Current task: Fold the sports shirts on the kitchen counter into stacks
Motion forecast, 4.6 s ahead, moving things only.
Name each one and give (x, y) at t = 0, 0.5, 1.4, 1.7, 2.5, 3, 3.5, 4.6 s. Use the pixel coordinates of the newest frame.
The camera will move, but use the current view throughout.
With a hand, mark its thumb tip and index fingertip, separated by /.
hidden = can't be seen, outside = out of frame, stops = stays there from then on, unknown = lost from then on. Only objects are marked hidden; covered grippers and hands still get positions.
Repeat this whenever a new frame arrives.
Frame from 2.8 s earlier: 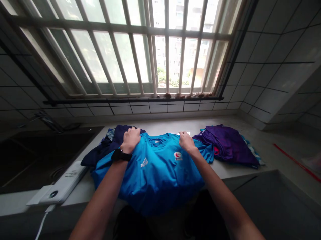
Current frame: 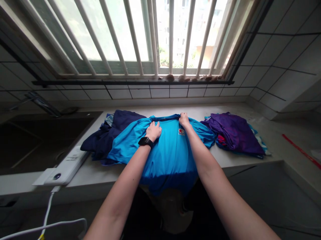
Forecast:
turquoise sports shirt: (167, 151) (167, 150) (168, 163) (168, 156) stops
left hand: (160, 127)/(158, 122) (142, 181)/(136, 195) (123, 183)/(118, 184) (145, 161)/(147, 157) (159, 142)/(160, 137) stops
right hand: (181, 118)/(179, 115) (198, 174)/(199, 183) (218, 168)/(217, 166) (198, 155)/(195, 149) (211, 134)/(212, 133) (208, 131)/(213, 122) (198, 134)/(197, 128) (196, 130)/(195, 126)

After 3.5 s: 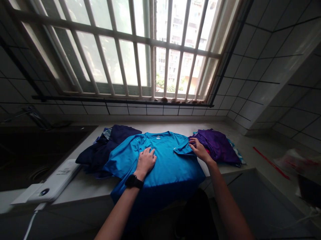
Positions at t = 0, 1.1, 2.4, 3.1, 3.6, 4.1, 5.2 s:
turquoise sports shirt: (161, 167) (160, 169) (161, 168) (156, 171) stops
left hand: (154, 155)/(155, 150) (153, 155)/(155, 150) (154, 156)/(154, 151) (115, 155)/(110, 157) (142, 142)/(137, 138) (108, 141)/(99, 137) (137, 149)/(130, 138)
right hand: (188, 147)/(187, 141) (186, 144)/(185, 141) (180, 146)/(181, 141) stops

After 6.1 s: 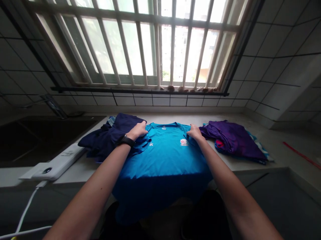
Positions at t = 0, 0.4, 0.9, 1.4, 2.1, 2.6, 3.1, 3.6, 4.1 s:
turquoise sports shirt: (165, 163) (165, 163) (164, 163) (168, 176) (168, 153) (167, 157) (170, 152) (165, 156) (166, 156)
left hand: (146, 132)/(146, 128) (149, 135)/(150, 132) (151, 136)/(146, 134) (147, 166)/(142, 166) (152, 113)/(153, 113) (140, 161)/(134, 161) (154, 143)/(153, 141) (125, 166)/(121, 161) (142, 162)/(147, 152)
right hand: (189, 132)/(188, 127) (186, 133)/(181, 128) (186, 134)/(192, 133) (196, 160)/(201, 160) (187, 120)/(187, 119) (199, 155)/(201, 157) (194, 143)/(190, 142) (201, 165)/(202, 165) (200, 156)/(198, 146)

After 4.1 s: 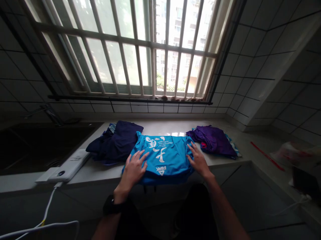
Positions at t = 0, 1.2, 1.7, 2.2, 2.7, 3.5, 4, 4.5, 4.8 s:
turquoise sports shirt: (161, 157) (163, 158) (162, 158) (162, 158) (162, 158) (169, 157) (169, 154) stops
left hand: (142, 163)/(146, 155) (147, 156)/(148, 150) (147, 155)/(148, 150) (147, 155)/(147, 150) (147, 155)/(148, 150) (160, 155)/(156, 149) (159, 143)/(162, 139) (152, 153)/(154, 146) (156, 170)/(160, 159)
right hand: (188, 155)/(187, 148) (184, 156)/(187, 148) (184, 155)/(187, 149) (170, 147)/(168, 144) (174, 140)/(173, 139) (177, 148)/(175, 141) (180, 145)/(179, 145) (178, 145)/(179, 146) (196, 162)/(182, 154)

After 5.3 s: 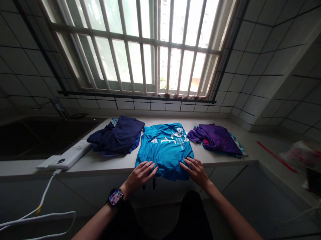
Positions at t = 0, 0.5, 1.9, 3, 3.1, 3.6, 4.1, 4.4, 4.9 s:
turquoise sports shirt: (166, 150) (168, 147) (160, 148) (120, 132) (120, 133) stops
purple sports shirt: (216, 139) (216, 139) (216, 139) (216, 139) (216, 139) (216, 139) (216, 139) (216, 139) (206, 136)
left hand: (149, 171)/(159, 169) (145, 145)/(149, 145) (142, 153)/(143, 148) (120, 141)/(117, 135) (120, 141)/(117, 135) (135, 142)/(132, 137) (160, 152)/(160, 149) stops
right hand: (190, 167)/(179, 164) (191, 153)/(183, 153) (167, 133)/(165, 129) (122, 132)/(119, 129) (128, 134)/(124, 129) (168, 148)/(164, 148) (166, 149)/(164, 149) (192, 129)/(193, 125) (203, 122)/(203, 125)

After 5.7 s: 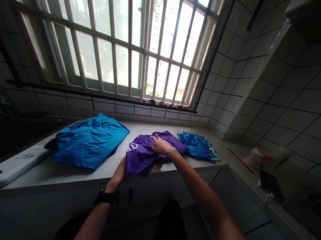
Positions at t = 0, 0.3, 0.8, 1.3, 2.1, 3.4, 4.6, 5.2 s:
purple sports shirt: (150, 151) (159, 148) (155, 154) (156, 162) (152, 170) (152, 164) (148, 179) (153, 164)
left hand: (136, 163)/(136, 153) (136, 159)/(136, 148) (137, 158)/(141, 153) (136, 156)/(136, 150) (137, 160)/(137, 152) (129, 151)/(128, 153) (129, 150)/(128, 152) (138, 153)/(135, 154)
right hand: (150, 148)/(149, 140) (148, 154)/(145, 154) (156, 150)/(157, 145) (152, 152)/(154, 157) (147, 160)/(146, 150) (168, 140)/(162, 139) (164, 141)/(161, 141) (155, 137)/(156, 127)

